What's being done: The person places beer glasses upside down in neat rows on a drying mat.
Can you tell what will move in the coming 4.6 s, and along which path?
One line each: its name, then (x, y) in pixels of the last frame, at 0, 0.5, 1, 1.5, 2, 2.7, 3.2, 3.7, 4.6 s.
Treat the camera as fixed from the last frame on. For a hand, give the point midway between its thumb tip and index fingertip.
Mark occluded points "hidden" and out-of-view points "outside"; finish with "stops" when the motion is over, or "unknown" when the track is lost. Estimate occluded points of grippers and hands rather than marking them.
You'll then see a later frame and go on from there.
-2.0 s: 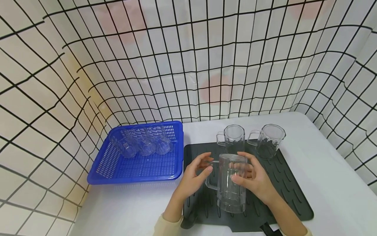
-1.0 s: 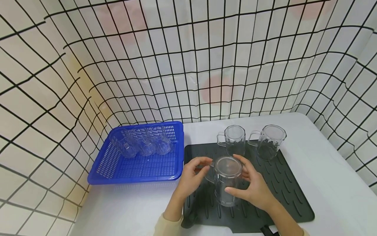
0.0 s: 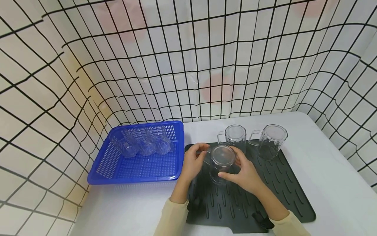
clear glass beer mug: (222, 165) (215, 157) (211, 152) (208, 151) stops
left hand: (209, 148) (204, 143) (200, 140) (198, 138) (196, 138) (194, 137) (190, 136) (181, 142) (170, 145)
right hand: (226, 160) (221, 152) (216, 148) (213, 147) (212, 146) (212, 146) (216, 150) (222, 159) (242, 172)

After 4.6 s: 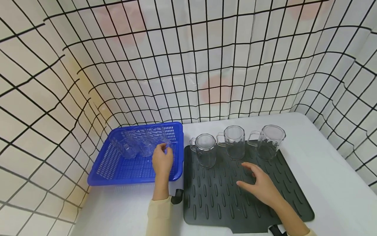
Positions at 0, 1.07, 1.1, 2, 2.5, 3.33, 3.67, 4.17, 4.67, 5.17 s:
clear glass beer mug: (161, 140) (162, 140) (162, 140) (163, 142) (166, 143) (169, 153) (164, 147) (162, 145) (169, 145) (182, 146)
left hand: (170, 146) (173, 146) (174, 146) (180, 147) (177, 147) (163, 148) (154, 148) (150, 149) (156, 150) (167, 152)
right hand: (241, 172) (272, 183) (272, 184) (271, 189) (271, 189) unknown

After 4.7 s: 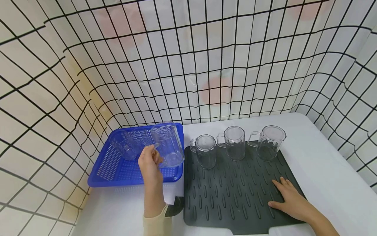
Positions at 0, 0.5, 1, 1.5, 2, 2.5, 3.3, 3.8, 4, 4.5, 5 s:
clear glass beer mug: (168, 146) (181, 147) (196, 150) (207, 150) (214, 152) (221, 153) (227, 157) (229, 159) stops
left hand: (156, 151) (167, 153) (180, 155) (190, 155) (196, 154) (202, 156) (208, 158) (209, 160) stops

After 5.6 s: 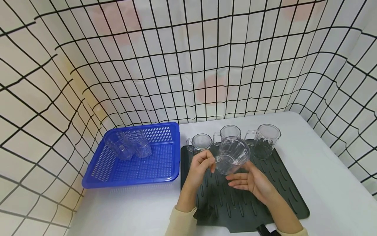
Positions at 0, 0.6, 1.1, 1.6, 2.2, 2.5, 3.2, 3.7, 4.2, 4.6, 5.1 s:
clear glass beer mug: (232, 157) (244, 165) (246, 170) (244, 174) (244, 173) (241, 174) (238, 178) (239, 177) (248, 173) (256, 170) (264, 170)
left hand: (216, 162) (224, 168) (226, 175) (224, 181) (219, 160) (219, 159) (218, 160) (221, 164) (231, 162) (240, 160) (248, 159)
right hand: (241, 161) (254, 151) (251, 153) (246, 156) (248, 156) (247, 157) (243, 165) (244, 169) (253, 166) (260, 164) (268, 163)

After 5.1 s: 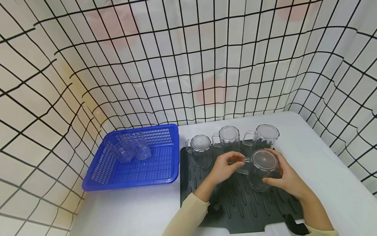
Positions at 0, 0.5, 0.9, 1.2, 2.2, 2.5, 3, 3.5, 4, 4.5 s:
left hand: (246, 160) (251, 159) (253, 160) (253, 160) (245, 160) (237, 165) (194, 164) (155, 155) (142, 153) (147, 150)
right hand: (266, 163) (270, 162) (272, 162) (272, 162) (277, 172) (280, 181) (279, 186) stops

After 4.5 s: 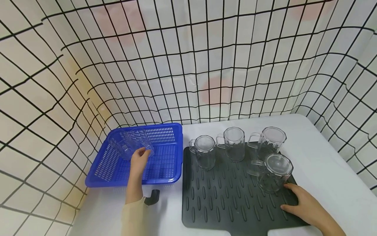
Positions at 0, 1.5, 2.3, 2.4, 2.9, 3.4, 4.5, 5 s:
clear glass beer mug: (143, 142) (158, 156) (157, 154) (157, 150) (166, 148) (169, 149) (187, 154) (195, 153)
left hand: (150, 149) (156, 148) (148, 147) (147, 147) (150, 149) (150, 153) (163, 158) (172, 156)

